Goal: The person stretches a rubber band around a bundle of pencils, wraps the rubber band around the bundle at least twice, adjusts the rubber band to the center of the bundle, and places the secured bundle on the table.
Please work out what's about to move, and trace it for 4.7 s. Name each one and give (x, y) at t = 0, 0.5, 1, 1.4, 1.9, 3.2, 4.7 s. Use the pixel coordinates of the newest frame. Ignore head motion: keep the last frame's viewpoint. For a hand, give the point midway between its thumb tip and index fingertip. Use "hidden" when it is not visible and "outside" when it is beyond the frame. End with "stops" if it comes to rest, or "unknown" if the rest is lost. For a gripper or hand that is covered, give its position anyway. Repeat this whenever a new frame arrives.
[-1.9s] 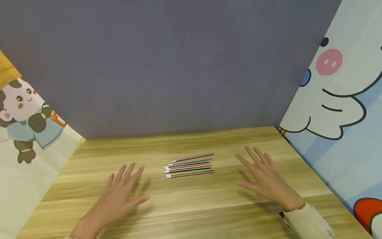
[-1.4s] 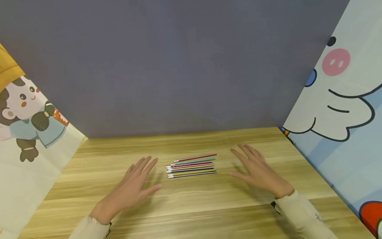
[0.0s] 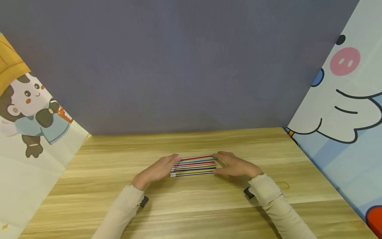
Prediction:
bundle of colorful pencils: (195, 166) (194, 167) (193, 167) (193, 167) (194, 168) (194, 171) (194, 174)
left hand: (180, 156) (178, 154) (164, 147) (165, 149) (166, 149) (167, 156) (168, 160)
right hand: (215, 164) (213, 160) (215, 144) (215, 148) (213, 150) (215, 152) (215, 156)

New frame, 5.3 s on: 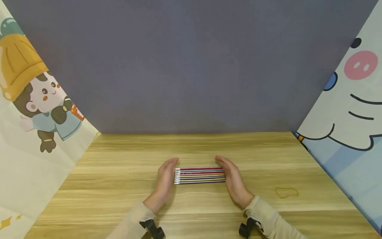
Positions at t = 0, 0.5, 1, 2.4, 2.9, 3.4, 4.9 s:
bundle of colorful pencils: (200, 176) (200, 176) (200, 176) (201, 176) (201, 177) (201, 179) (200, 189)
left hand: (176, 162) (183, 161) (188, 176) (191, 178) (192, 180) (193, 183) (205, 200)
right hand: (223, 159) (217, 158) (214, 176) (212, 177) (214, 181) (213, 182) (215, 192)

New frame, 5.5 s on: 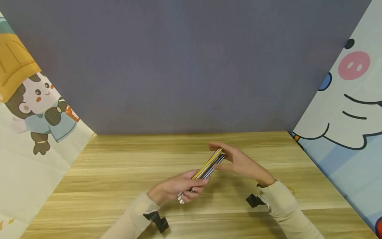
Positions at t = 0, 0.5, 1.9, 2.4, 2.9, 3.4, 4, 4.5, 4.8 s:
bundle of colorful pencils: (202, 174) (204, 178) (206, 187) (203, 184) (204, 187) (205, 191) (199, 184) stops
left hand: (208, 183) (212, 183) (222, 192) (221, 186) (221, 186) (227, 192) (219, 180) stops
right hand: (212, 156) (211, 151) (204, 152) (204, 156) (202, 156) (201, 157) (238, 159) (271, 177) (282, 186)

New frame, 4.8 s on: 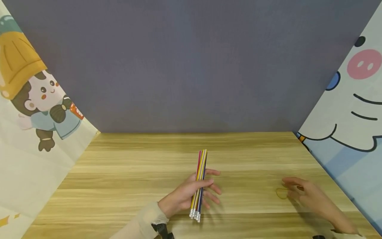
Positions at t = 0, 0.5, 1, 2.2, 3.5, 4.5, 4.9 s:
bundle of colorful pencils: (199, 183) (200, 184) (199, 183) (201, 185) (202, 188) (207, 196) (198, 182)
yellow rubber band: (285, 193) (282, 199) hidden (271, 189) (224, 164) (209, 184) (203, 168)
left hand: (219, 179) (220, 182) (219, 179) (220, 184) (221, 188) (226, 204) (216, 188)
right hand: (286, 188) (290, 201) (290, 194) (274, 179) (226, 164) (213, 183) (217, 175)

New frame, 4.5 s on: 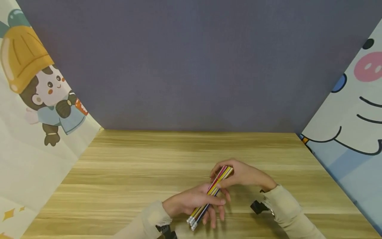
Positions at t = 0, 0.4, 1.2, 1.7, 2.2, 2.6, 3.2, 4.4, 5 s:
bundle of colorful pencils: (211, 195) (202, 181) (198, 175) (204, 179) (203, 184) (199, 186) (194, 183) (193, 174) (198, 175)
yellow rubber band: (218, 181) (213, 166) (208, 165) (216, 174) (221, 183) (215, 186) (208, 184) (202, 169) (206, 167)
left hand: (230, 203) (219, 187) (216, 177) (222, 182) (218, 187) (209, 189) (197, 185) (201, 178) (215, 181)
right hand: (217, 182) (221, 174) (217, 170) (224, 179) (222, 185) (219, 181) (211, 185) (201, 185) (207, 184)

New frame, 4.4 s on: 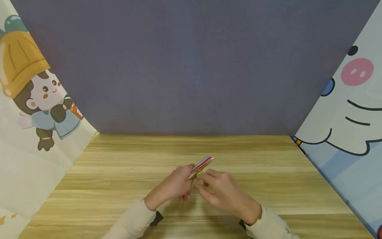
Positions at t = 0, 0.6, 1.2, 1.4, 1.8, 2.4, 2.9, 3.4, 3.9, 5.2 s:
bundle of colorful pencils: (189, 177) (194, 178) (194, 174) (194, 174) (196, 178) (197, 182) (192, 187) (177, 179) (188, 178) (209, 165)
yellow rubber band: (198, 172) (202, 169) (205, 165) (206, 163) (209, 170) (212, 177) (208, 183) (193, 174) (203, 174) (217, 166)
left hand: (198, 181) (211, 184) (212, 178) (211, 176) (213, 180) (205, 185) (196, 187) (184, 180) (193, 178) (192, 148)
right hand: (198, 188) (203, 186) (215, 174) (218, 166) (217, 174) (216, 182) (214, 186) (216, 169) (209, 172) (219, 165)

